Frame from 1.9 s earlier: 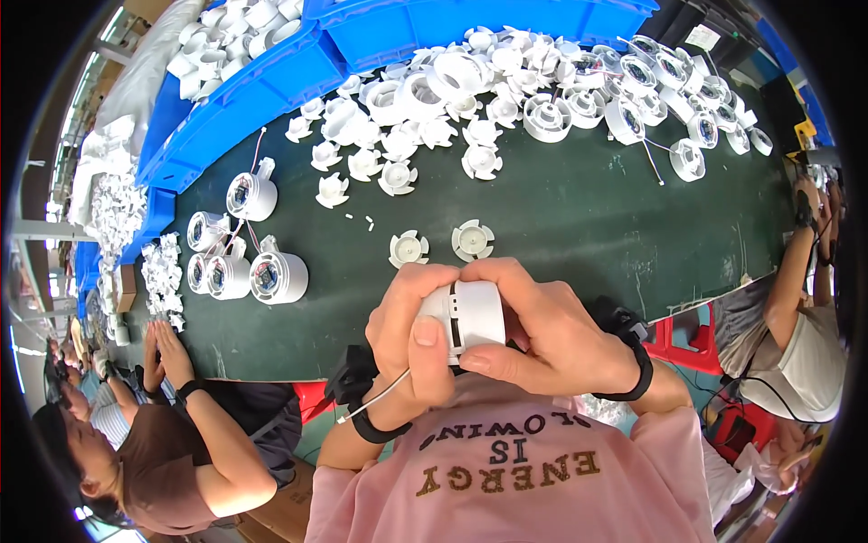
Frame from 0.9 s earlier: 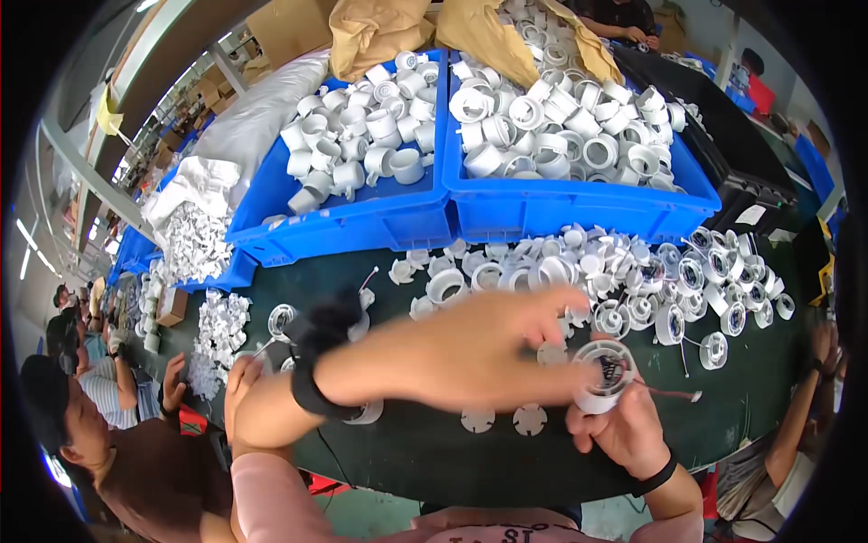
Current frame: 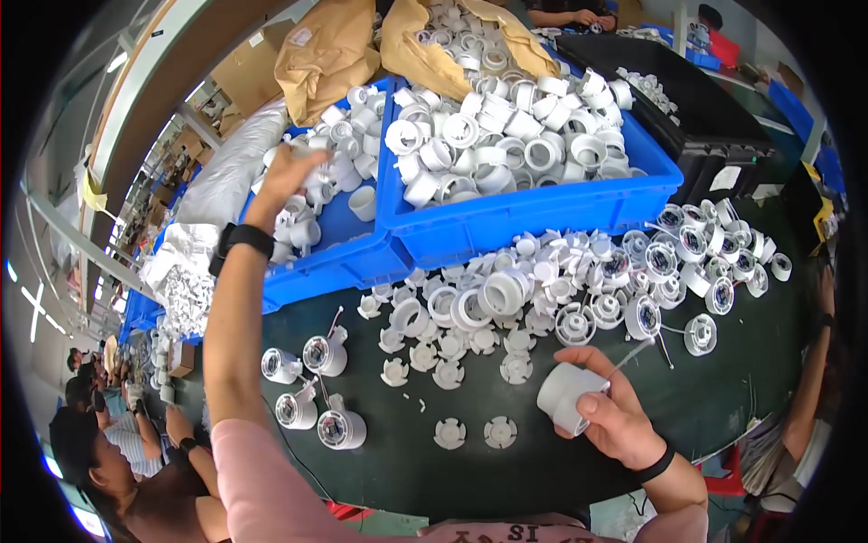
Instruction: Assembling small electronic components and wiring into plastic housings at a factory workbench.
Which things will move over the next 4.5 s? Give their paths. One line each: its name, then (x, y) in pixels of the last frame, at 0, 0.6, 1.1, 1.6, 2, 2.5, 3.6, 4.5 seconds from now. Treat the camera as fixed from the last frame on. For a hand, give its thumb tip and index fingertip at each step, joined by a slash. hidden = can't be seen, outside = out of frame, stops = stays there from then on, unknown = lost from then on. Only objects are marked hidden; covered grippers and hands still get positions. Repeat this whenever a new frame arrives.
white wired motor module: (586, 399) (555, 453) (503, 497) (481, 490) (367, 454) (345, 431) stops
white ring housing: (559, 394) (533, 450) hidden hidden hidden hidden hidden hidden
white outer shell with hinge tab: (325, 163) (503, 462) (473, 498) (462, 477) (371, 452) (356, 430) stops
white wired motor module: (575, 324) (575, 324) (575, 324) (575, 324) (572, 324) (527, 350) (571, 371) (415, 479)
white fan impeller: (517, 368) (517, 368) (517, 368) (517, 368) (517, 368) (517, 368) (558, 376) (432, 499)
left hand: (325, 166)/(300, 162) (495, 480)/(504, 410) (455, 506)/(477, 461) (492, 508)/(462, 442) (359, 448)/(360, 423) outside/(275, 518) outside (423, 490)/(433, 435)
right hand: (585, 395)/(562, 352) (551, 488)/(549, 417) (506, 534)/(507, 466) (496, 508)/(493, 460) (594, 333)/(558, 303) (529, 371)/(536, 336) (577, 390)/(559, 347) (515, 355)/(518, 353)

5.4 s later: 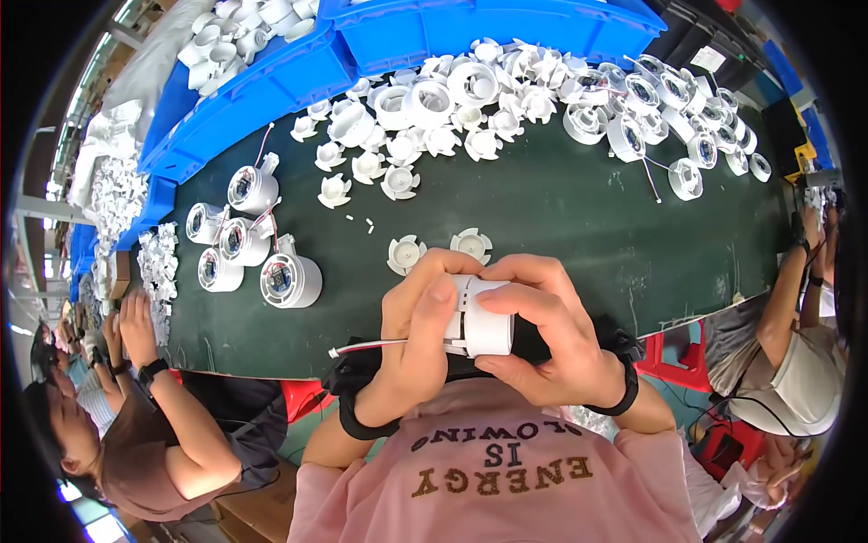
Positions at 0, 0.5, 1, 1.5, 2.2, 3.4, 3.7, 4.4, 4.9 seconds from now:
white wired motor module: (441, 315) (454, 329) (450, 282) (585, 211) (535, 228) (523, 311) (512, 308) (261, 282) (261, 261)
white ring housing: (488, 318) (500, 330) (489, 275) (557, 185) (507, 199) hidden hidden hidden hidden
white outer shell with hinge tab: hidden hidden hidden hidden (258, 13) (484, 303) (477, 299) (274, 278) (274, 263)
left hand: (445, 278)/(478, 274) (449, 293)/(482, 282) (453, 244)/(479, 236) (407, 102)/(399, 58) (264, 12)/(242, 16) (491, 311)/(497, 242) (482, 308)/(479, 249) (245, 272)/(257, 263) (297, 318)/(287, 277)
right hand: (480, 363)/(487, 300) (481, 368)/(482, 298) (492, 337)/(498, 237) (597, 208)/(556, 149) (531, 261)/(551, 180) (514, 370)/(536, 262) (499, 359)/(515, 267) (499, 124)/(506, 80) (642, 157)/(639, 132)

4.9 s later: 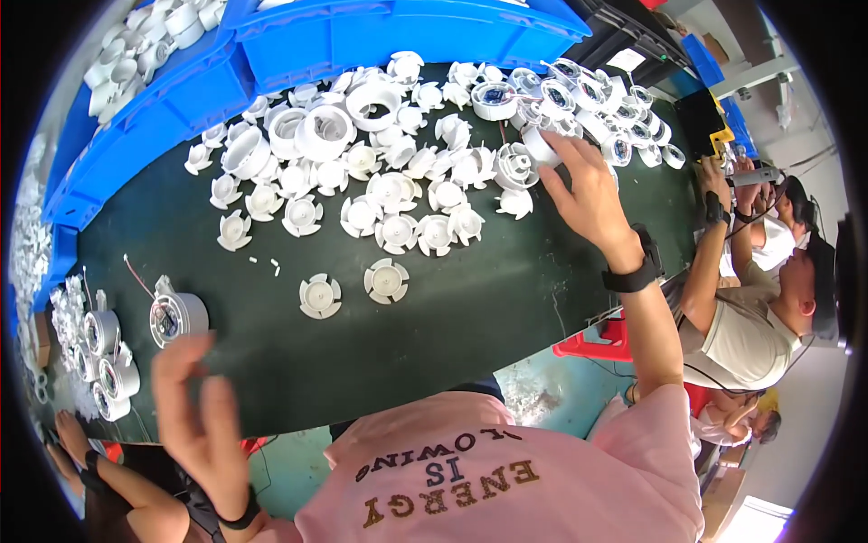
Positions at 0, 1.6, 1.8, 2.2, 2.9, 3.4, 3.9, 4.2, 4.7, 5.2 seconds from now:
white wired motor module: (542, 145) (542, 227) (537, 228) (539, 227) (392, 358) (294, 352) (347, 355) (309, 361) (353, 371) (373, 386)
white fan impeller: (515, 202) (524, 236) (524, 237) (529, 235) (367, 361) (303, 373) (389, 357) (348, 347) hidden hidden
white ring housing: hidden hidden hidden hidden hidden (388, 207) (391, 413) (391, 374) (396, 366) (416, 378)
left hand: (220, 386)/(199, 342) (436, 280)/(457, 255) (439, 288)/(446, 273) (419, 380)/(436, 329) (322, 311)/(412, 320) (239, 342)/(311, 319) (357, 350)/(351, 309) (284, 399)/(286, 314) (315, 347)/(367, 320) (345, 376)/(381, 329)
right hand: (554, 163)/(551, 139) (548, 238)/(540, 201) (550, 234)/(541, 198) (547, 235)/(538, 199) (424, 341)/(397, 311) (408, 202)/(420, 198) (381, 389)/(407, 326) (389, 421)/(387, 329) (413, 394)/(379, 362) (402, 415)/(393, 371)

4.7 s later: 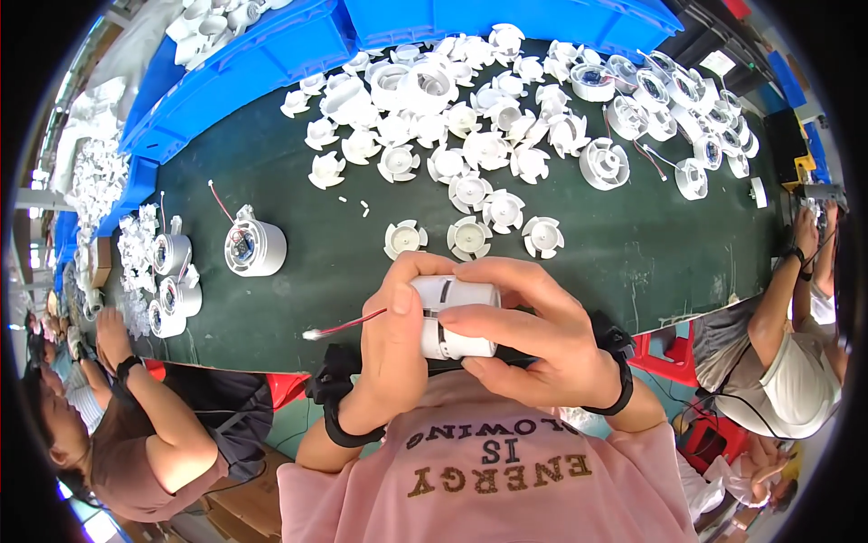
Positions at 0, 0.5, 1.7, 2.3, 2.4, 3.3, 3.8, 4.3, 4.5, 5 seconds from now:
white wired motor module: (427, 316) (444, 333) (425, 247) (495, 183) (511, 188) (618, 178) (564, 201) (552, 260) (531, 285) (506, 309)
white ring housing: (472, 319) (491, 333) (475, 248) (486, 145) (498, 135) (574, 197) (503, 201) hidden hidden hidden
white outer shell with hinge tab: hidden hidden hidden hidden hidden (238, 48) (212, 59) (483, 267) (473, 289) (467, 304)
left hand: (395, 279)/(451, 269) (420, 311)/(464, 279) (389, 183)/(447, 202) (473, 174)/(465, 139) (542, 301)/(479, 134) (230, 50)/(233, 56) (195, 55)/(228, 11) (427, 296)/(461, 199) (449, 283)/(463, 225) (423, 279)/(434, 229)
right hand: (481, 353)/(456, 309) (466, 372)/(471, 317) (496, 235)/(487, 167) (495, 258)/(506, 144) (494, 273)/(520, 135) (674, 228)/(578, 159) (538, 268)/(524, 144) (534, 319)/(549, 204) (529, 341)/(532, 230) (497, 356)/(513, 257)

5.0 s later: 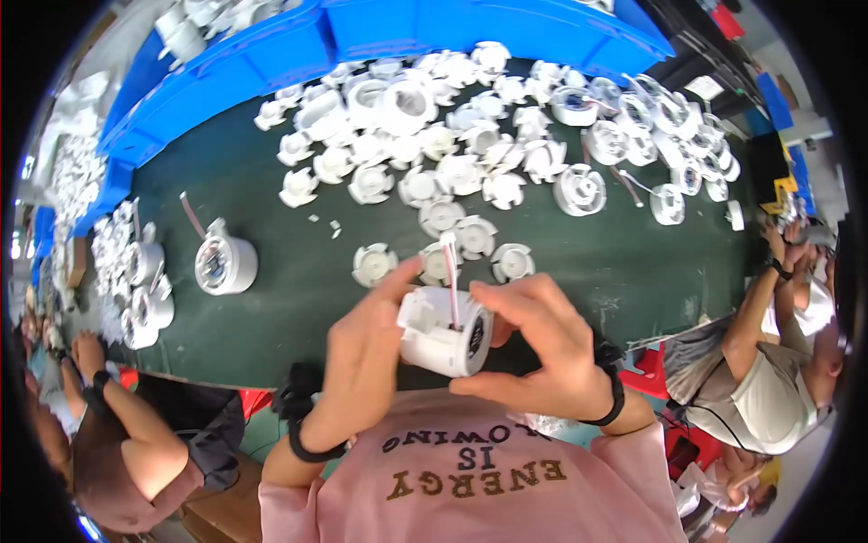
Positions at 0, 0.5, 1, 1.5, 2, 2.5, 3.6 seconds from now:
white wired motor module: (472, 337) (455, 333) (236, 266) (221, 256) stops
white outer shell with hinge tab: (434, 330) (431, 322) (249, 267) (234, 256) stops
white wired motor module: (579, 190) (579, 190) (589, 227) (535, 255) (550, 250) (499, 320) (377, 327)
white fan impeller: (511, 263) (511, 263) (511, 263) (522, 265) (535, 258) (481, 351) (422, 320)
left hand: (391, 308)/(403, 255) (460, 363)/(421, 276) (222, 254)/(224, 237) (381, 356)/(384, 320) (407, 359)/(405, 322) (443, 350)/(466, 318) (371, 287)/(396, 283)
right hand: (463, 380)/(480, 288) (457, 373)/(468, 289) (589, 223)/(581, 188) (547, 266)/(540, 221) (561, 265)/(555, 218) (538, 340)/(486, 292) (467, 365)/(445, 309)

